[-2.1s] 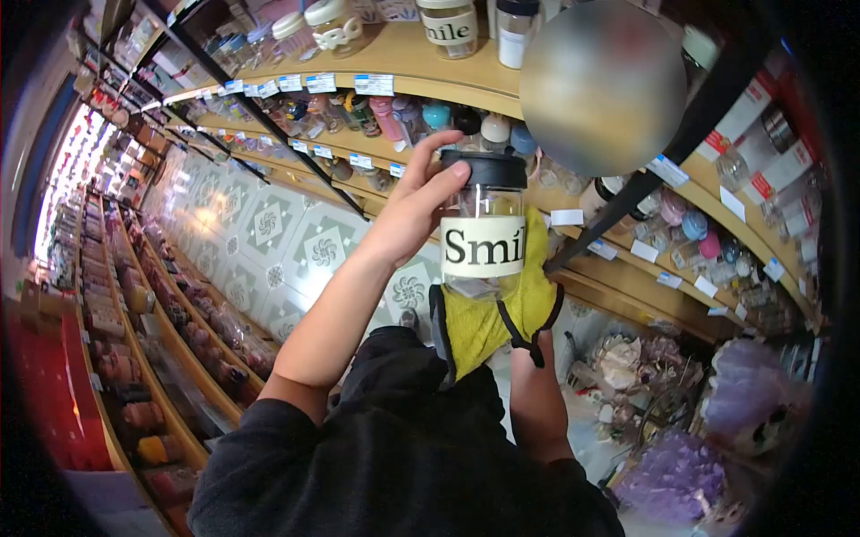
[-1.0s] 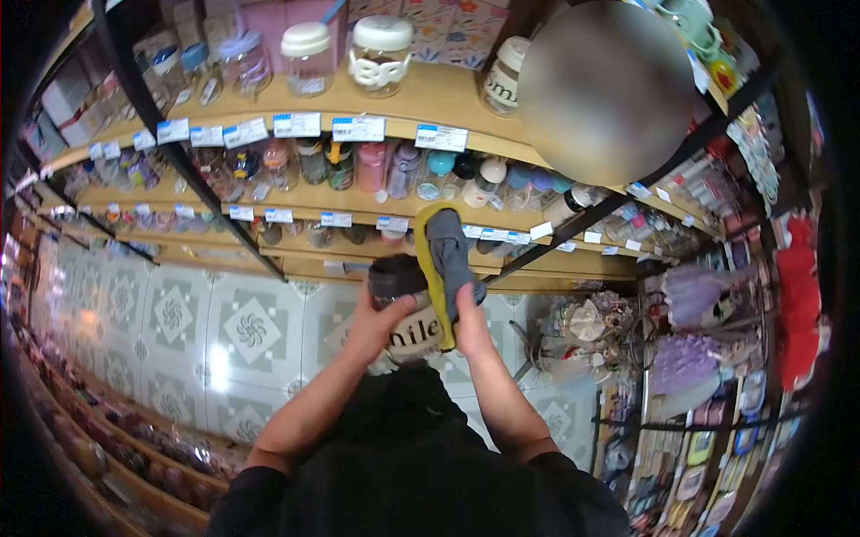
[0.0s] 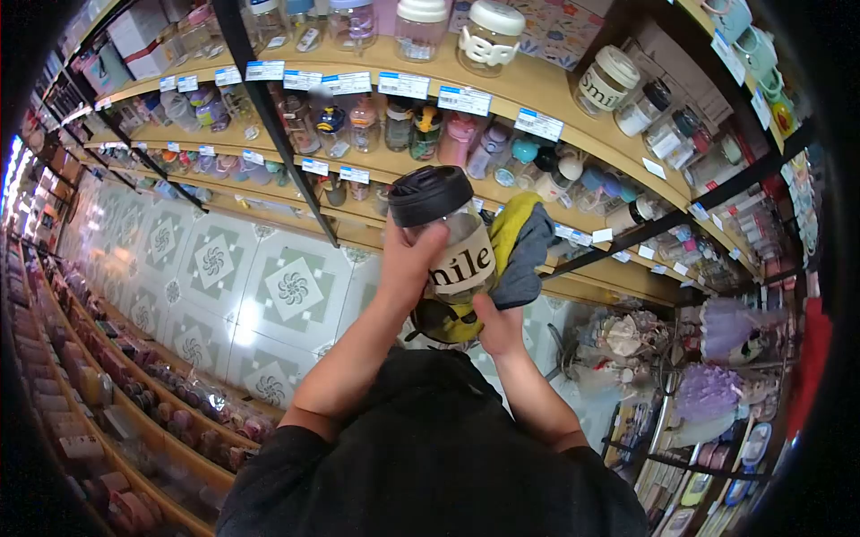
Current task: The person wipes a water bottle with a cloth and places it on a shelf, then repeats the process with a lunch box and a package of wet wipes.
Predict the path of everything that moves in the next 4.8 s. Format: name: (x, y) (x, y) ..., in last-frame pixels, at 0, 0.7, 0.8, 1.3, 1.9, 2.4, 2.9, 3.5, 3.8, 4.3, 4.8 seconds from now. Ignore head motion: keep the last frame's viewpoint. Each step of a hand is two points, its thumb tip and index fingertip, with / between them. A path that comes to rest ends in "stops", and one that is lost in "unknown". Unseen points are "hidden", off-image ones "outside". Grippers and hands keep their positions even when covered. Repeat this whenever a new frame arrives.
clear Smile bottle with black lid: (447, 235) (423, 227) (420, 231) (427, 232) (429, 234) (442, 256) (428, 232) (453, 248) (461, 258) (459, 247) (519, 227)
yellow and gray cloth: (511, 258) (522, 255) (520, 256) (502, 258) (483, 242) (481, 270) (478, 260) (515, 257) (509, 276) (538, 273) (559, 242)
left hand: (434, 228)/(429, 198) (426, 253)/(430, 203) (426, 258)/(428, 205) (451, 277)/(434, 218) (437, 255)/(430, 218) (434, 280)/(438, 227) (456, 266)/(450, 226) (456, 266)/(442, 227) (446, 269)/(445, 226) (447, 253)/(453, 224) (526, 230)/(510, 205)
right hand: (480, 298)/(493, 253) (529, 278)/(515, 248) (528, 276)/(511, 247) (482, 285)/(474, 258) (479, 272)/(485, 236) (489, 264)/(471, 254) (493, 271)/(494, 245) (513, 261)/(509, 241) (513, 264)/(494, 248) (533, 279)/(520, 245) (561, 235)/(551, 226)

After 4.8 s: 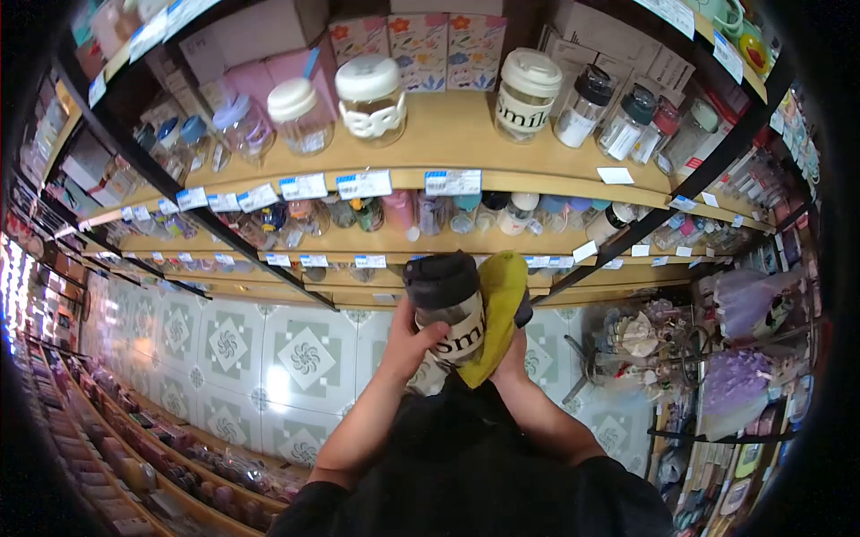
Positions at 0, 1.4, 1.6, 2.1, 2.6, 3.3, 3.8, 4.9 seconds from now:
clear Smile bottle with black lid: (449, 309) (457, 91) (460, 93) (460, 93) (460, 93) (460, 93) hidden hidden
yellow and gray cloth: (500, 311) (560, 289) (557, 296) (561, 335) (569, 416) (649, 448) (684, 499) hidden
left hand: (445, 322)/(432, 290) (495, 100)/(446, 77) (504, 144)/(474, 115) (559, 352)/(556, 329) (554, 413)/(556, 403) (634, 419)/(637, 418) (696, 492)/(694, 485) (739, 499)/(741, 495)
right hand: (499, 306)/(490, 293) (566, 289)/(558, 289) (560, 300)/(558, 291) (567, 347)/(566, 329) (594, 422)/(599, 408) (661, 473)/(668, 457) (669, 520)/(676, 513) unknown

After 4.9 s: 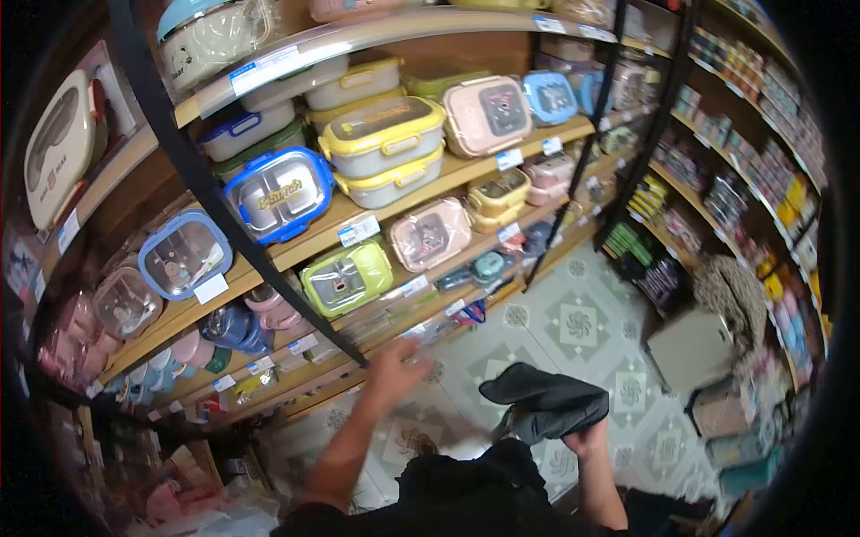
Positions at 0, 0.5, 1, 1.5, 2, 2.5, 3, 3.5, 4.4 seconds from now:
yellow and gray cloth: (544, 403) (572, 290) (548, 244) (517, 339) (571, 322) (629, 331) (720, 291) (732, 254) (715, 176)
white lunch box with yellow Brunch lid: (384, 134) (396, 128) (440, 157) (488, 292) (490, 346) (593, 315) (687, 281) (708, 253) hidden
left hand: (428, 364)/(418, 345) (411, 153)/(405, 101) (464, 203)/(464, 142) (487, 309)/(455, 274) (439, 344)/(445, 337) (572, 302)/(590, 300) (689, 268)/(696, 274) (707, 240)/(713, 246) unknown
right hand: (595, 390)/(570, 382) (579, 275)/(563, 278) (553, 232)/(529, 234) (520, 267)/(493, 265) (586, 313)/(558, 306) (632, 317)/(635, 303) (698, 304)/(709, 279) (718, 261)/(728, 246) (709, 185)/(712, 168)

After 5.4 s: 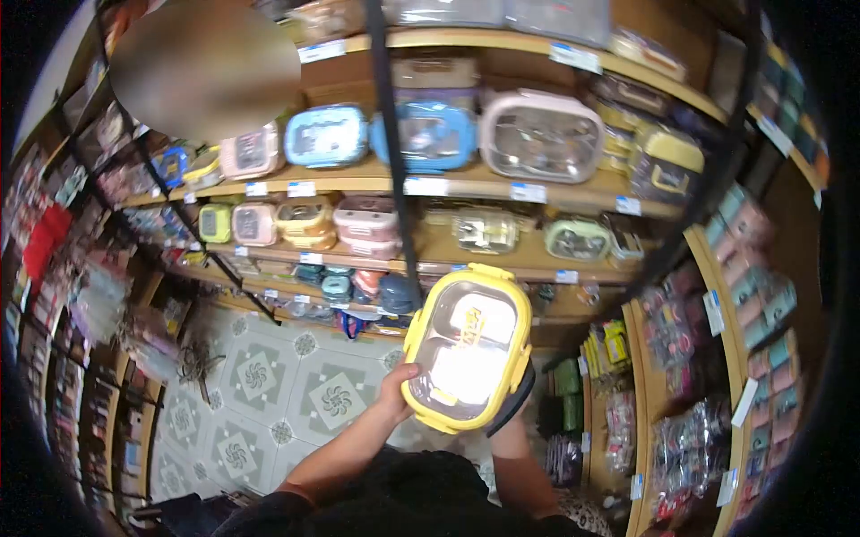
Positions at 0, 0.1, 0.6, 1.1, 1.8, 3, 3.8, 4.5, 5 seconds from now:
yellow and gray cloth: (515, 400) (467, 401) (280, 356) (249, 310) (233, 263) (198, 292) (172, 278) (154, 274) (164, 285)
white lunch box with yellow Brunch lid: (466, 349) (423, 337) (252, 327) (214, 322) (208, 248) (172, 285) hidden hidden hidden
left hand: (414, 368)/(431, 356) (370, 357)/(394, 348) (227, 351)/(240, 337) (189, 340)/(192, 328) (187, 258)/(185, 261) (149, 279)/(163, 269) unknown
right hand: (528, 358)/(508, 341) (476, 345)/(455, 330) (258, 326)/(256, 319) (237, 295)/(238, 289) (225, 251)/(233, 252) (198, 283)/(204, 276) (166, 279)/(180, 268) (152, 292)/(154, 264) (159, 283)/(168, 275)

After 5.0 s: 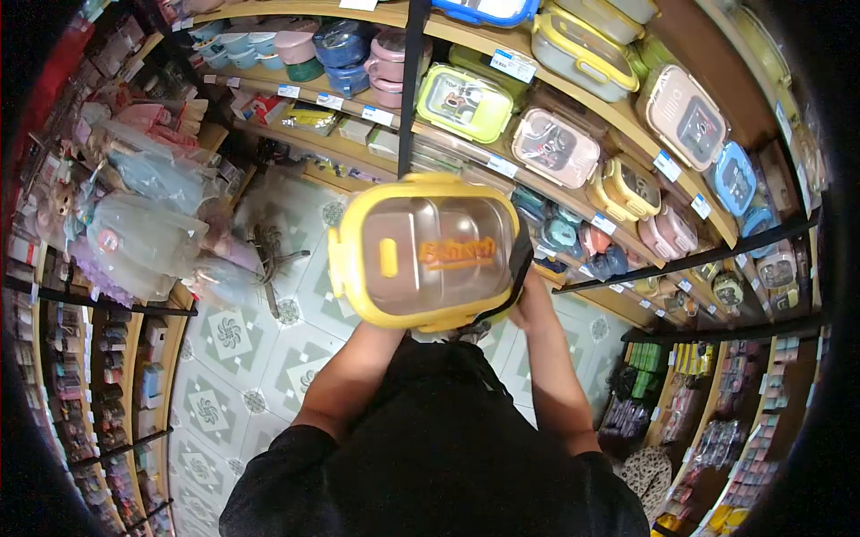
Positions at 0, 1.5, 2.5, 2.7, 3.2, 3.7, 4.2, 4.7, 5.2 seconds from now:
yellow and gray cloth: (519, 268) (455, 277) (566, 266) (583, 293) (596, 286) (589, 275) (594, 284) stops
white lunch box with yellow Brunch lid: hidden hidden (567, 99) (603, 23) (615, 27) (618, 26) (618, 59) (630, 81) (659, 142)
right hand: (508, 261)/(505, 235) (435, 367)/(429, 295) (586, 268)/(585, 259) (584, 284)/(581, 280) (596, 283)/(594, 280) (590, 274)/(586, 268) (595, 279)/(592, 275) (594, 282)/(589, 280) (595, 284)/(591, 282)

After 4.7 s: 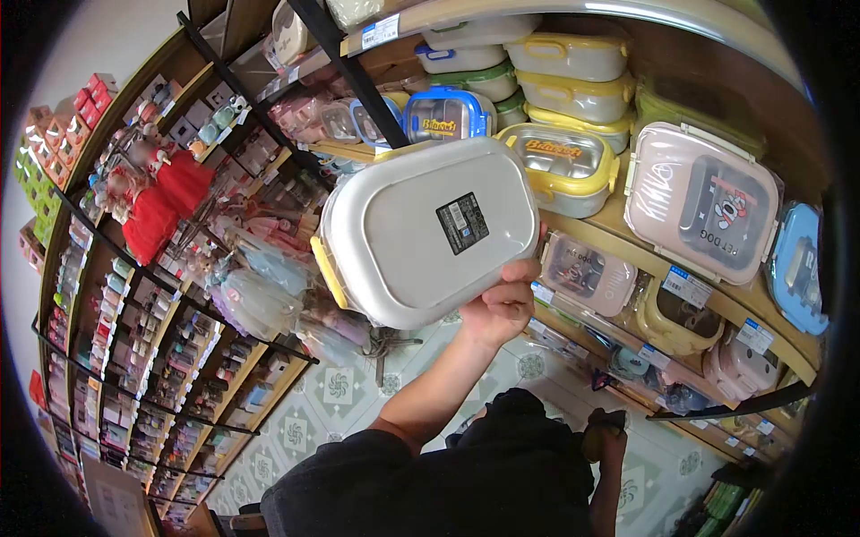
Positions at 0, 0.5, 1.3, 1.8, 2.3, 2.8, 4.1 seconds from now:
yellow and gray cloth: (602, 434) (602, 433) (595, 437) (589, 436) (590, 446) (590, 451) (599, 450)
white lunch box with yellow Brunch lid: (430, 231) (495, 291) (475, 344) (397, 345) (421, 349) (449, 348) (441, 309)
left hand: (482, 250)/(544, 227) (431, 320)/(434, 247) (439, 343)/(446, 302) (399, 256)/(429, 214) (459, 290)/(507, 246) (495, 294)/(549, 253) (576, 195)/(623, 172)
right hand: (603, 428)/(606, 423) (603, 431)/(605, 427) (594, 432)/(600, 426) (587, 435)/(593, 428) (587, 443)/(592, 436) (587, 451)/(593, 440) (594, 451)/(602, 446)

